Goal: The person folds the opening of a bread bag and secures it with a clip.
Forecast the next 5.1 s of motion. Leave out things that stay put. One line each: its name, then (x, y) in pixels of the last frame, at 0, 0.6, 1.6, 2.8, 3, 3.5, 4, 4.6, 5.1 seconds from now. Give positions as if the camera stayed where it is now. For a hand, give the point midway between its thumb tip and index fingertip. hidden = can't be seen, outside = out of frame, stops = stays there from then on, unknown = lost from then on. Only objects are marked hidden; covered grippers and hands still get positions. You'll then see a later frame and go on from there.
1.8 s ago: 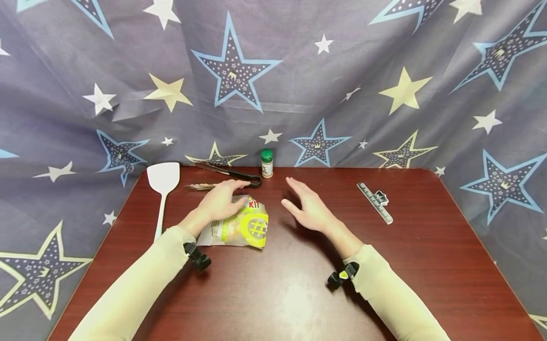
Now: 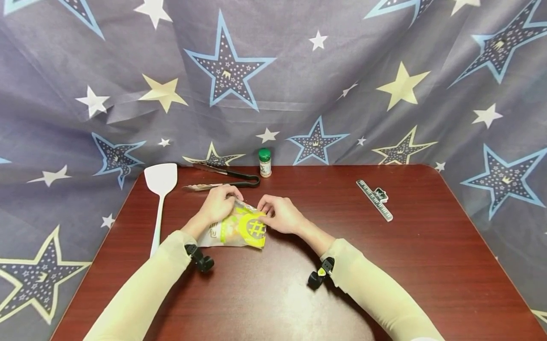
piano-key patterned clip: (375, 200) (375, 200) (375, 200) (375, 200) (375, 200) (375, 200) (374, 199) (370, 192) (352, 192)
right hand: (254, 214) (252, 215) (250, 215) (359, 176) (369, 181) (377, 190) (378, 197) (369, 184) (347, 185)

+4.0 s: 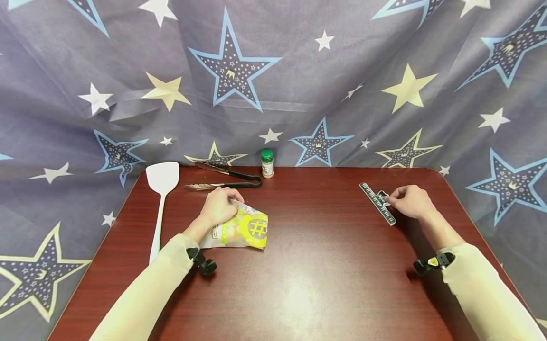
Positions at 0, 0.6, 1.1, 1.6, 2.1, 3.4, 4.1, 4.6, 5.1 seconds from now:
piano-key patterned clip: (379, 203) (375, 196) (357, 196) (344, 196) (327, 199) (291, 215) (283, 221) stops
right hand: (381, 200) (372, 187) (350, 187) (337, 188) (320, 190) (285, 205) (278, 211) stops

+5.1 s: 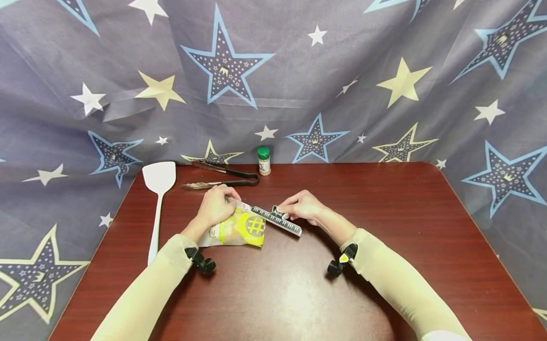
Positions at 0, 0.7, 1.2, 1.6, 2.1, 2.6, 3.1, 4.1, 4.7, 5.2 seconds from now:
piano-key patterned clip: (277, 220) (278, 216) (274, 218) (273, 217) (277, 215) (277, 215) (271, 214) (265, 210) (261, 209) (259, 208)
left hand: (232, 201) (231, 201) (232, 201) (232, 201) (231, 208) (231, 220) stops
right hand: (272, 209) (274, 207) (269, 207) (268, 207) (270, 206) (271, 206) (266, 206) (261, 203) (257, 201) (254, 199)

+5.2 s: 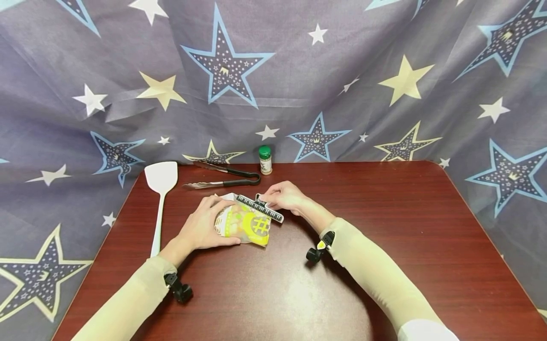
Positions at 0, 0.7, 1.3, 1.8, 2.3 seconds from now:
piano-key patterned clip: (260, 207) (255, 205) (251, 203) stops
right hand: (255, 199) (249, 196) (247, 195) stops

